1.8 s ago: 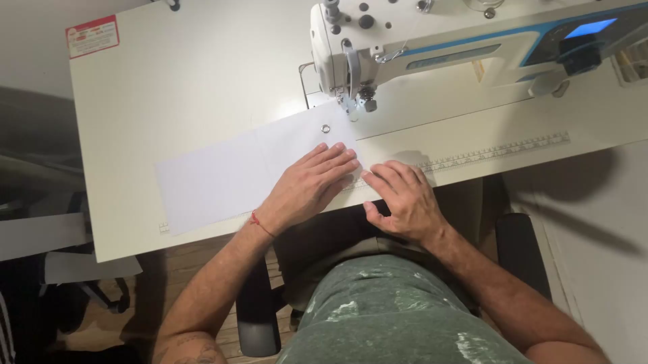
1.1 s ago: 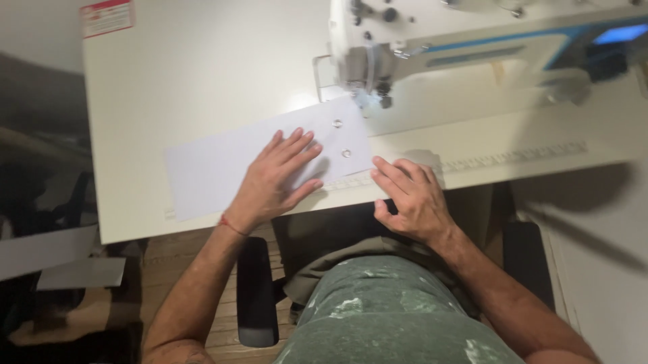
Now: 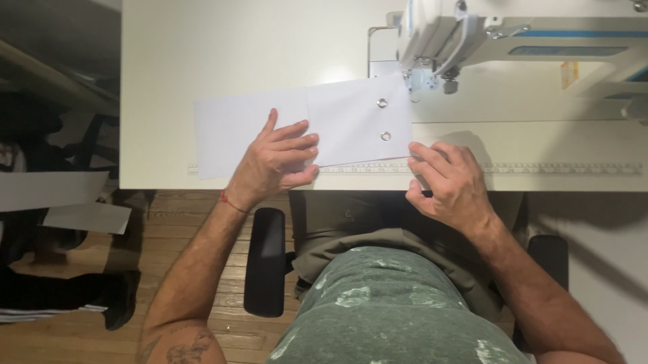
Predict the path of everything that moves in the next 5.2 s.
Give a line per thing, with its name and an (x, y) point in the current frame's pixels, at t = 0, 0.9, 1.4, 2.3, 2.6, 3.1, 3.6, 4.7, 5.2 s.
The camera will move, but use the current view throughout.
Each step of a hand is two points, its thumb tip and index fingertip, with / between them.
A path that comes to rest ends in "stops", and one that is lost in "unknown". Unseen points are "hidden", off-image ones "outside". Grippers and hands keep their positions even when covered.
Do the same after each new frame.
white fabric panel with two metal eyelets: (306, 126) (304, 129) (303, 125) (300, 121) (302, 122) (304, 121) (304, 110) (308, 85) (307, 73)
left hand: (319, 167)/(320, 154) (332, 141)/(324, 103) (329, 142)/(319, 100) (328, 147)/(318, 98) (325, 152)/(316, 102) (327, 152)/(317, 101) (328, 143)/(318, 91) (322, 115)/(317, 61) (322, 105)/(316, 51)
right hand: (412, 179)/(411, 165) (401, 193)/(406, 159) (392, 192)/(406, 160) (381, 195)/(406, 157) (381, 197)/(408, 158) (378, 194)/(410, 154) (368, 197)/(408, 144) (362, 177)/(410, 115) (362, 165)/(411, 103)

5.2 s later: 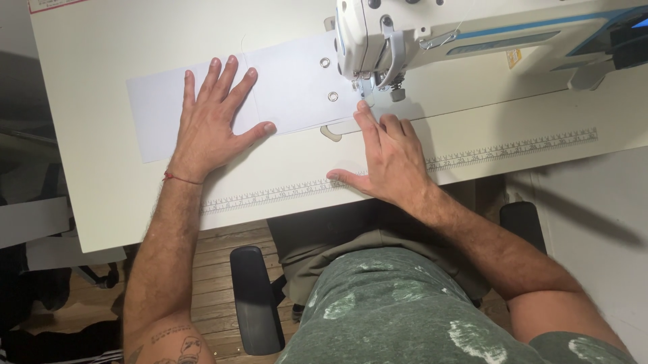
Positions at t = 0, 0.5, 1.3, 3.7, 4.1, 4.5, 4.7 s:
white fabric panel with two metal eyelets: (248, 97) (248, 85) (247, 79) (242, 81) (243, 120) (330, 181) (327, 178)
left hand: (272, 126)/(254, 70) (272, 117)/(254, 61) (270, 111)/(251, 54) (243, 100)/(229, 58) (229, 157)/(207, 118) (317, 258)/(308, 227) (317, 215)/(306, 184)
right hand: (326, 178)/(362, 108) (330, 170)/(362, 99) (382, 159)/(403, 127) unknown

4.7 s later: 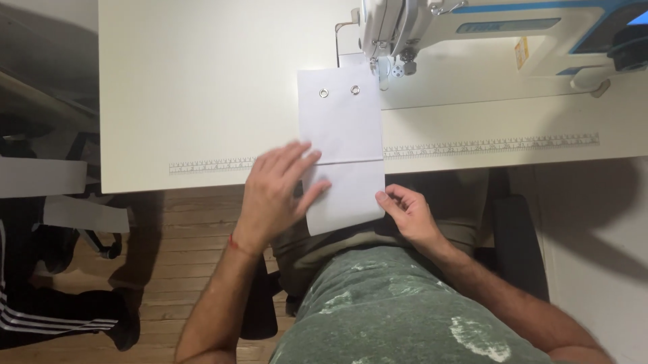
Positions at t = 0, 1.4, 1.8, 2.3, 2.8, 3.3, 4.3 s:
white fabric panel with two metal eyelets: (341, 156) (343, 158) (343, 157) (343, 153) (342, 142) (341, 134) (340, 115)
left hand: (329, 183)/(322, 153) (331, 165)/(323, 94) (330, 164)/(323, 94) (330, 161)/(323, 89) (326, 151)/(322, 77) (325, 141)/(322, 66) (323, 117)/(321, 44)
right hand: (378, 195)/(376, 201) (376, 210)/(383, 226) (376, 210)/(384, 227) (377, 208)/(386, 226) (378, 200)/(396, 220) (376, 195)/(394, 216) (371, 195)/(393, 214)

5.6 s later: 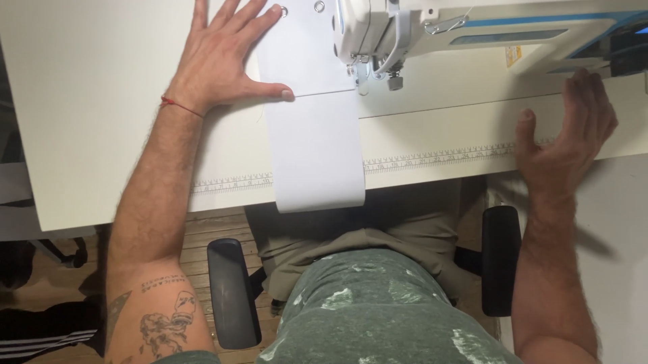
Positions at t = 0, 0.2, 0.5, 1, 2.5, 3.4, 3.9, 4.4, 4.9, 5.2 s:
white fabric panel with two metal eyelets: (312, 95) (313, 91) (313, 84) (312, 85) (258, 110) (232, 159) (233, 154) (244, 148) (252, 147) (251, 142)
left hand: (294, 96)/(281, 6) (295, 92)/(279, 3) (295, 85)/outside (295, 84)/outside (292, 149)/(268, 79) (279, 192)/(238, 131) (286, 193)/(242, 128) (284, 179)/(246, 129) (274, 167)/(240, 126) (291, 154)/(261, 119)
right hand: (529, 110)/(566, 81) (525, 111)/(571, 80) (527, 112)/(570, 83) (539, 110)/(543, 95) (552, 128)/(586, 110) unknown

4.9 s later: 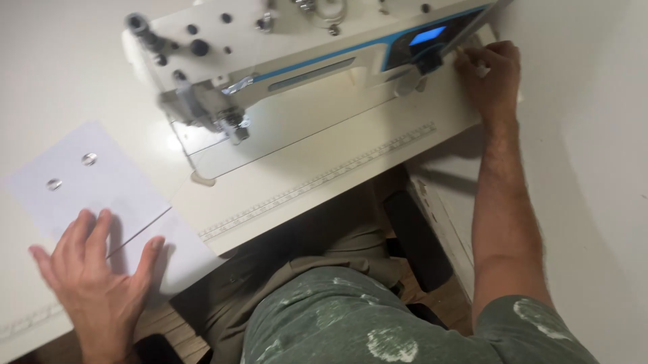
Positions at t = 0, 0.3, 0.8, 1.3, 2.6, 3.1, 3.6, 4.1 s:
white fabric panel with two metal eyelets: (127, 235) (118, 231) (107, 245) (92, 248) (57, 257) (53, 265) stops
yellow-handled seam ripper: hidden hidden (230, 208) (181, 218) (186, 214) (262, 112) (247, 158) (247, 182)
left hand: (162, 245)/(107, 216) (176, 226)/(127, 203) (167, 229)/(144, 211) (165, 231)/(149, 216) (119, 229)/(96, 211) (186, 204)/(177, 195) (194, 200)/(191, 188) (207, 147)/(206, 151)
right hand: (464, 60)/(469, 51) (432, 63)/(432, 62) (239, 217)/(237, 211) (186, 222)/(194, 221) (194, 226)/(203, 223) (247, 143)/(254, 110) (230, 157)/(227, 153) (228, 184)/(230, 181)

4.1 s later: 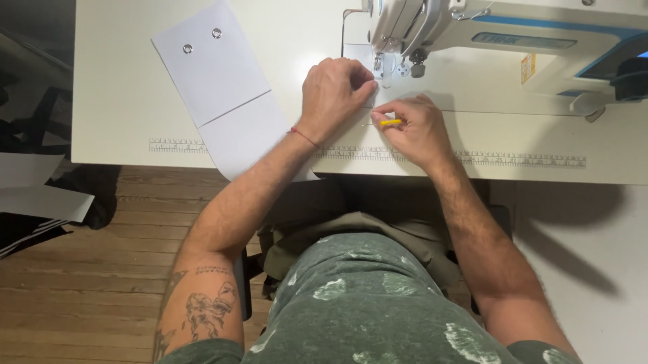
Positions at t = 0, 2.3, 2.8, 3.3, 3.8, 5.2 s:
white fabric panel with two metal eyelets: (234, 108) (237, 110) (211, 82) (200, 54) (213, 155) hidden
yellow-handled seam ripper: (390, 122) hidden (396, 145) (383, 133) (393, 136) outside
left hand: (376, 76)/(371, 80) (226, 166)/(220, 173) (222, 138)/(197, 111) (215, 111)/(197, 96) (180, 163)/(152, 123) outside
right hand: (374, 116)/(377, 114) (530, 149)/(537, 136) (401, 149)/(399, 141) (387, 135)/(387, 126) (397, 137)/(397, 130) outside

